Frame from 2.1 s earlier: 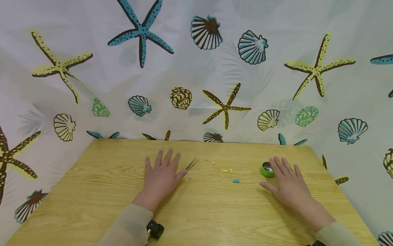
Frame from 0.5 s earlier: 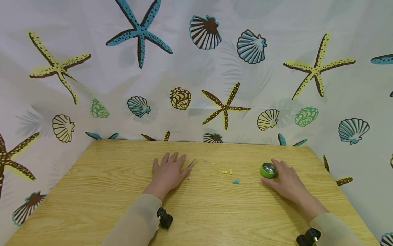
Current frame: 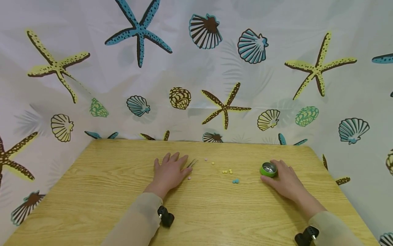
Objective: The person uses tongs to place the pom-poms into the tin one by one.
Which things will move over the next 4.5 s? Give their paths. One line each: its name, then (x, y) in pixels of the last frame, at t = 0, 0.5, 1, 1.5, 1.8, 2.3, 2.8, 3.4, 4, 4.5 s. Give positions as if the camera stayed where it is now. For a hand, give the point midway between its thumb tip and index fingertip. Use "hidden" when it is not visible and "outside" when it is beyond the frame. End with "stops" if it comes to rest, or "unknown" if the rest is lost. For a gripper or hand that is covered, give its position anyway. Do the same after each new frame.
small green tin: (268, 169) (268, 169) (262, 168) (259, 168) (258, 168) (258, 168) (257, 169) (257, 169) (254, 170) (253, 171)

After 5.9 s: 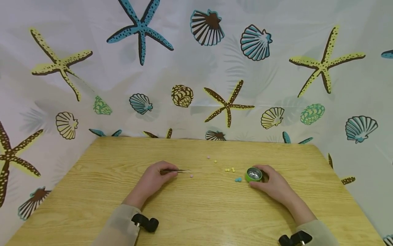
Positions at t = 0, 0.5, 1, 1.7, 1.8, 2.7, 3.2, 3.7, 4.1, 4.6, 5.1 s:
metal tweezers: (174, 171) (175, 172) (176, 173) (176, 173) (176, 173) (180, 167) (201, 160) (222, 161) (231, 166) (238, 170) (236, 168)
pink pom-pom: (191, 176) (191, 176) (191, 176) (191, 176) (191, 175) (195, 167) (215, 161) (236, 162) (244, 167) (251, 173) hidden
left hand: (170, 167) (171, 168) (171, 169) (171, 169) (171, 169) (174, 163) (192, 158) (211, 158) (219, 162) (223, 166) (222, 165)

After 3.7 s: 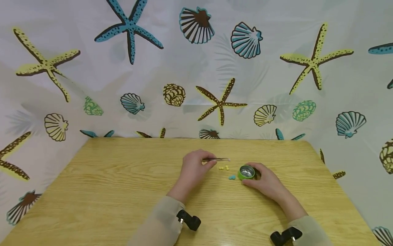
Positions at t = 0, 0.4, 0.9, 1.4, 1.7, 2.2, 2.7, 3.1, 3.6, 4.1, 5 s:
metal tweezers: (216, 159) (225, 164) (231, 168) (230, 166) (215, 162) (199, 157) (193, 157) (192, 157) (193, 157) (192, 157) (209, 154)
pink pom-pom: (229, 160) (238, 165) (245, 170) hidden hidden hidden hidden hidden hidden hidden hidden
pink pom-pom: (202, 156) (202, 156) (202, 156) (202, 156) (202, 156) (202, 156) (202, 156) (202, 156) (202, 156) (201, 156) (220, 152)
left hand: (204, 156) (213, 161) (217, 165) (215, 163) (204, 159) (190, 155) (184, 154) (183, 154) (183, 154) (183, 154) (199, 152)

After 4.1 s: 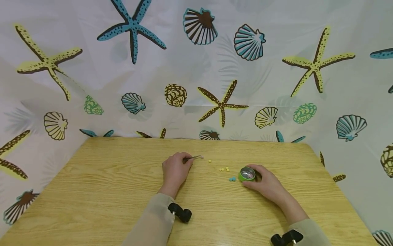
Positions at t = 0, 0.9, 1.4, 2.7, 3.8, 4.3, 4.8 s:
metal tweezers: (193, 158) (209, 156) (224, 162) (230, 167) (202, 158) (200, 160) (199, 162)
pink pom-pom: (202, 157) (221, 154) (236, 161) hidden hidden hidden hidden
left hand: (183, 155) (200, 153) (212, 160) (218, 164) (193, 155) (190, 157) (189, 158)

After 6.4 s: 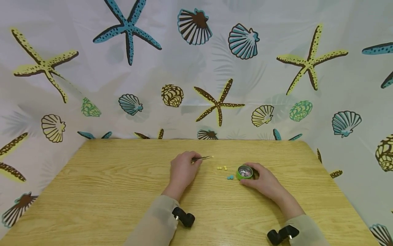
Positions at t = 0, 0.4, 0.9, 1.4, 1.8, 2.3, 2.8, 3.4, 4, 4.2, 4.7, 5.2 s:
metal tweezers: (202, 158) (211, 159) (226, 164) (232, 168) (233, 170) (229, 167) (213, 158) (204, 164) stops
yellow pom-pom: (212, 156) (223, 157) (238, 163) (243, 170) hidden hidden hidden hidden hidden hidden hidden hidden
left hand: (191, 155) (200, 156) (214, 161) (218, 165) (218, 167) (216, 163) (202, 156) (194, 160) stops

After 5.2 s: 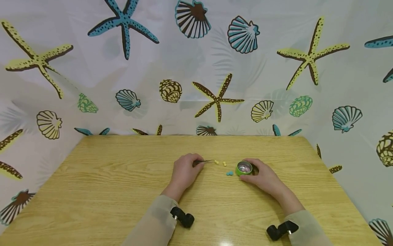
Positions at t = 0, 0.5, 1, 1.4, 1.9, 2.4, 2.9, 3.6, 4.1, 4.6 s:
metal tweezers: (204, 161) (204, 161) (206, 163) (207, 164) (206, 161) (205, 160) (215, 158) (228, 166) (225, 165) (212, 159)
yellow pom-pom: (217, 162) (218, 162) (218, 162) (218, 163) (218, 160) (218, 159) (228, 158) hidden hidden hidden
left hand: (194, 159) (194, 158) (195, 160) (196, 161) (195, 158) (195, 157) (204, 156) (214, 162) (212, 162) (201, 156)

